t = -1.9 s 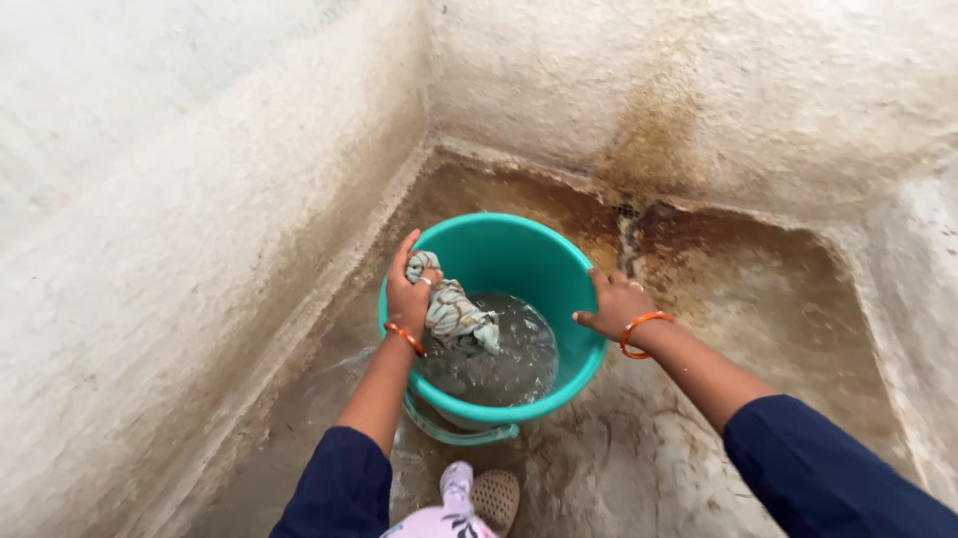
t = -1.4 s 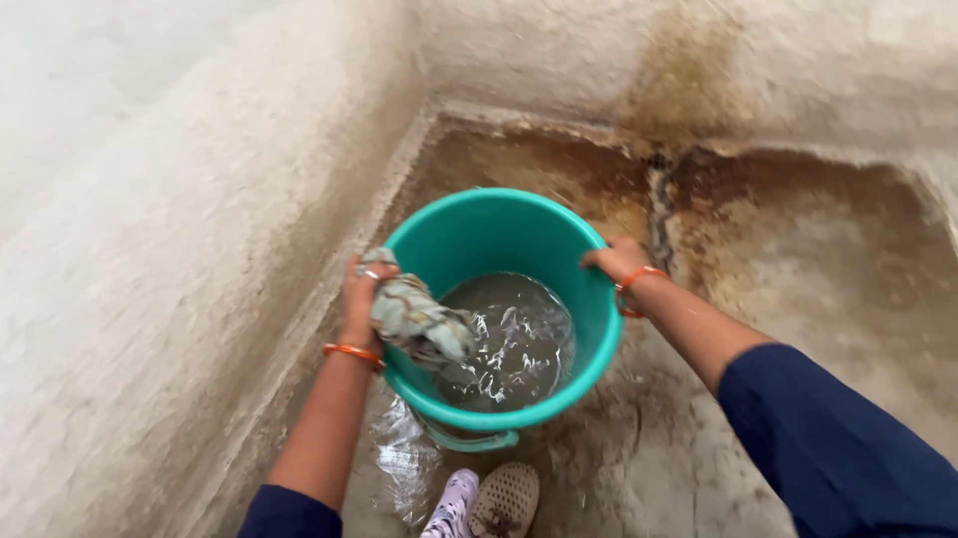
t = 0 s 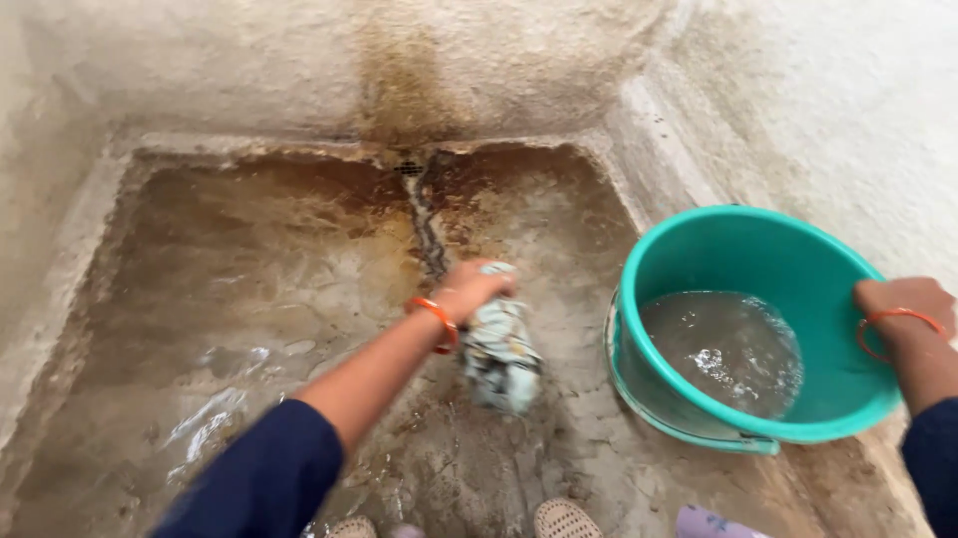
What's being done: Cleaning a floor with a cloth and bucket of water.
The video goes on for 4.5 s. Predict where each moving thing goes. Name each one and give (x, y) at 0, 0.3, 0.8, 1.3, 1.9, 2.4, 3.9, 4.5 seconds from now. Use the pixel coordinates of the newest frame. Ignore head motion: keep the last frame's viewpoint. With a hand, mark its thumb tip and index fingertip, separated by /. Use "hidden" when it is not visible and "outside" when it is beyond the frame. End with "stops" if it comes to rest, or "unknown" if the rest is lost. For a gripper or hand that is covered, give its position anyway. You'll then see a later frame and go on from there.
teal plastic bucket: (753, 329) (758, 318) (768, 304) stops
striped grey-green cloth: (498, 347) (515, 328) (534, 272) (549, 264) (525, 267) (524, 298) (468, 386) (457, 343)
left hand: (514, 286)/(513, 282) (531, 269)/(515, 263) (520, 220)/(517, 227) (504, 269)/(490, 261) (417, 306)/(414, 295) (472, 278)/(469, 269) (329, 368)/(324, 348) (340, 347)/(351, 323)
right hand: (869, 294)/(890, 304) (842, 289)/(889, 256) (569, 303)/(545, 242) (580, 224)/(565, 223) (583, 209)/(577, 220) (530, 261)/(521, 256) (447, 380)/(470, 335) (485, 344)/(487, 339)

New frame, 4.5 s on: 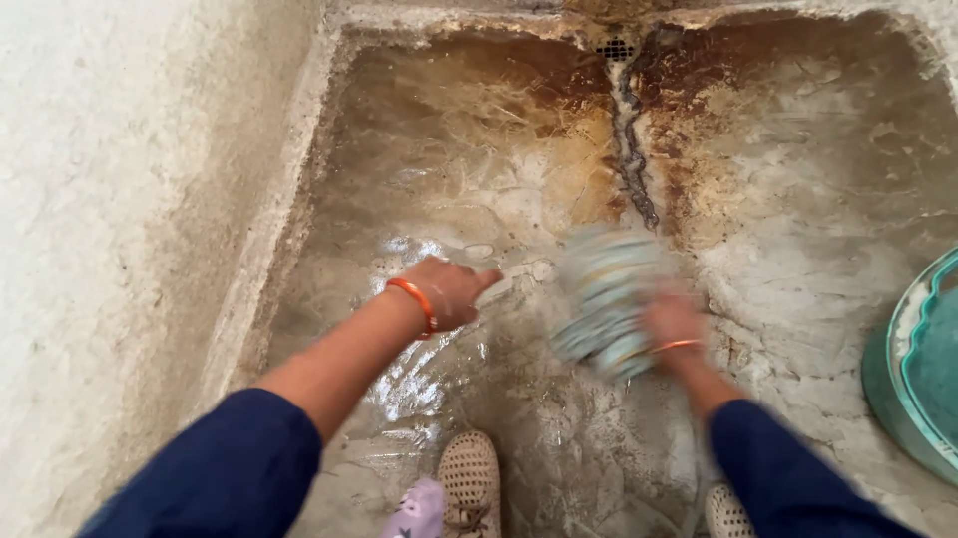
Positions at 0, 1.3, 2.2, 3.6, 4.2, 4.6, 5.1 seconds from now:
striped grey-green cloth: (614, 303) (761, 270) (632, 256) (771, 374) (595, 286) (758, 281) (399, 361)
left hand: (473, 308)/(491, 278) (399, 289)/(397, 279) (411, 288)/(414, 280) (448, 320)/(468, 308) (409, 349)/(420, 337) (358, 342)/(362, 323) (405, 383)/(378, 353)
right hand: (650, 314)/(654, 308) (728, 289)/(748, 255) (647, 306)/(653, 287) (713, 429)/(713, 400) (625, 348)/(624, 318) (686, 311)/(689, 294) (438, 391)/(421, 377)

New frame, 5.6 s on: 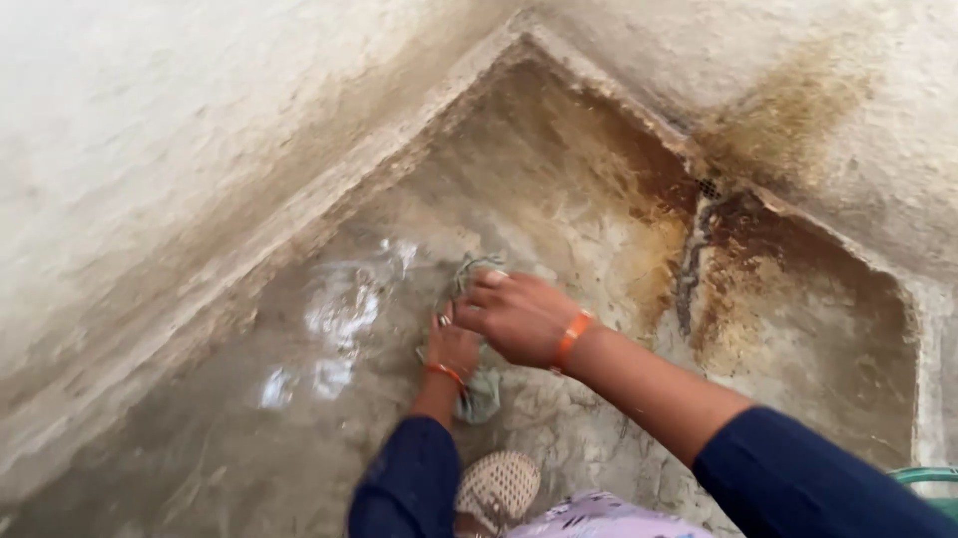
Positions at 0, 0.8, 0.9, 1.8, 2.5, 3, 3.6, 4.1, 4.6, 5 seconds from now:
striped grey-green cloth: (476, 351) (255, 404) (309, 419) outside (278, 497) outside outside outside outside (334, 498)
left hand: (479, 331)/(471, 298) (289, 404)/(247, 385) (341, 402)/(311, 383) (127, 495)/(52, 518) (264, 514)/(255, 485) outside outside outside outside (391, 449)/(393, 440)
right hand: (491, 324)/(465, 318) (456, 502)/(436, 478) (449, 512)/(430, 487) outside/(192, 536) outside outside outside outside (236, 489)/(220, 473) (354, 422)/(343, 403)

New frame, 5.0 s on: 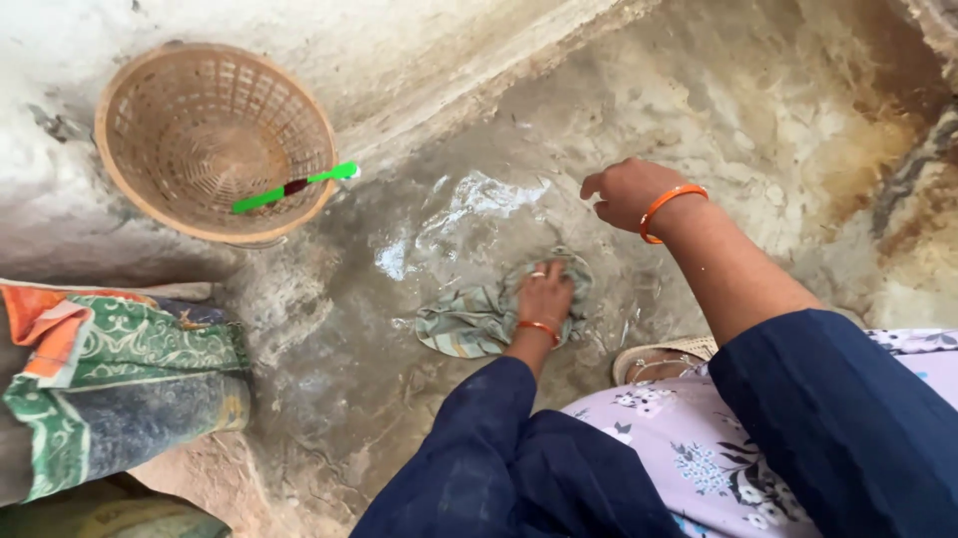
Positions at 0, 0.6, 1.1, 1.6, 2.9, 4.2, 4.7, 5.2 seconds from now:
striped grey-green cloth: (494, 311) (337, 296) (551, 338) (602, 237) (558, 233) (365, 255) (646, 271) (436, 185)
left hand: (554, 285)/(554, 280) (339, 280)/(290, 272) (616, 336)/(596, 292) (602, 208)/(596, 183) (579, 320)/(546, 285) (348, 250)/(333, 229) (650, 306)/(651, 270) (447, 219)/(425, 198)
right hand: (604, 208)/(587, 197) (609, 213)/(596, 201) (621, 228)/(604, 210) (612, 205)/(609, 176) (677, 211)/(672, 171) (705, 227)/(706, 172) (655, 219)/(644, 180) (662, 205)/(650, 178)

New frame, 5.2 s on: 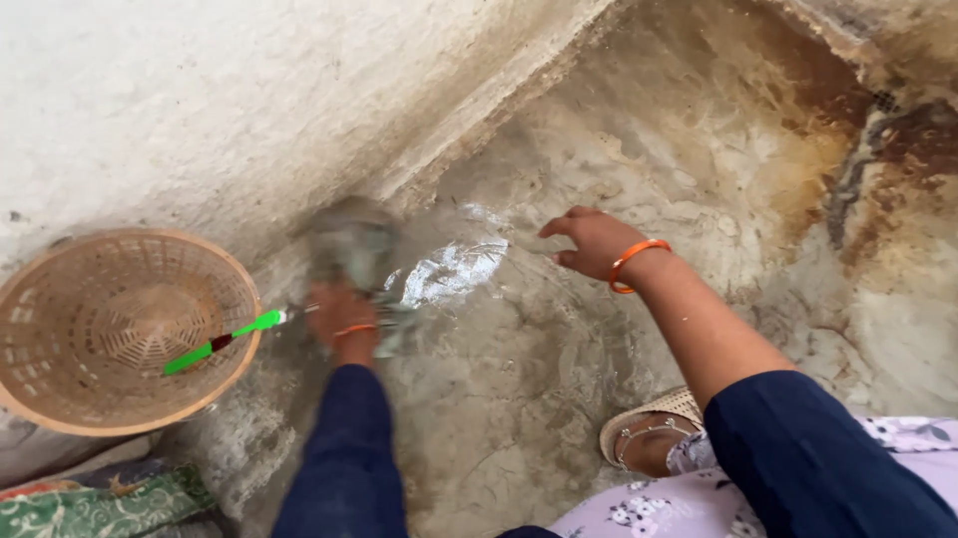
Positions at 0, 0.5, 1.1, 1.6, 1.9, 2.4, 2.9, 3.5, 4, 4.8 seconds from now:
striped grey-green cloth: (356, 266) (365, 252) (636, 322) (385, 227) (484, 225) (711, 258) outside outside outside (846, 279)
left hand: (373, 297)/(349, 280) (411, 281)/(379, 263) (607, 325)/(605, 318) (387, 260)/(379, 251) (499, 256)/(495, 251) (709, 277)/(720, 272) outside outside outside (815, 170)/(851, 119)
right hand: (558, 259)/(544, 234) (653, 249)/(647, 232) (629, 257)/(625, 239) (657, 249)/(654, 235) (707, 208)/(700, 189) outside outside outside outside (859, 204)/(906, 181)

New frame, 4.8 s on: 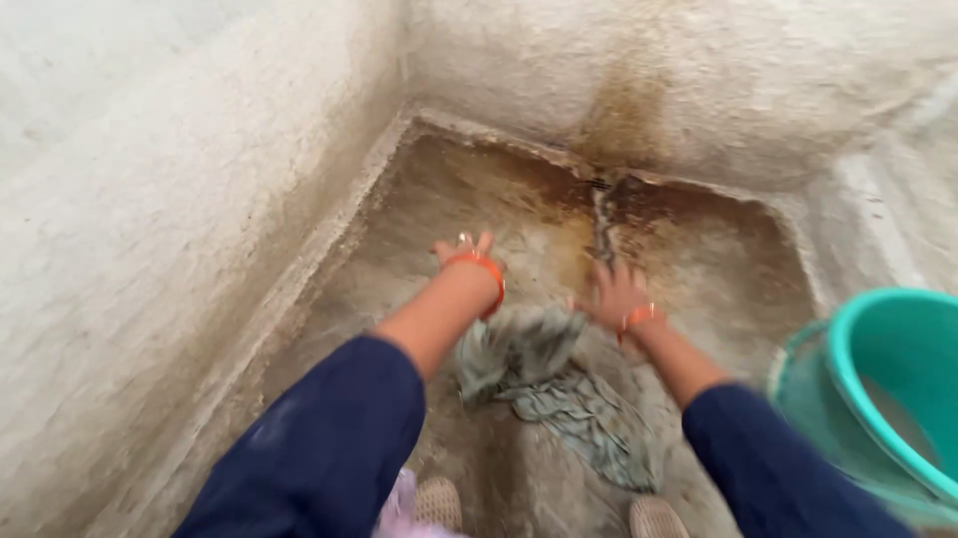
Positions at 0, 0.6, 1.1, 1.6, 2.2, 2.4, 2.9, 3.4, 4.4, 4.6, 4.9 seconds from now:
striped grey-green cloth: (551, 392) (454, 361) (540, 293) (526, 288) (514, 313) (618, 295) (379, 321) (496, 306) (316, 353) (481, 274) (577, 255)
left hand: (483, 317)/(498, 265) (417, 299)/(421, 296) (460, 263)/(479, 246) (449, 264)/(475, 234) (435, 285)/(440, 277) (405, 288)/(409, 280) (462, 319)/(469, 310) (426, 305)/(440, 294) (400, 313)/(402, 306) (377, 316)/(375, 315) (380, 315)/(379, 313)
right hand: (568, 302)/(596, 267) (388, 425)/(378, 395) (552, 322)/(552, 300) (500, 335)/(502, 333) (542, 326)/(548, 329) (618, 333)/(643, 316) (401, 358)/(401, 338) (541, 326)/(541, 319) (400, 349)/(402, 346) (519, 308)/(518, 300) (557, 316)/(559, 298)

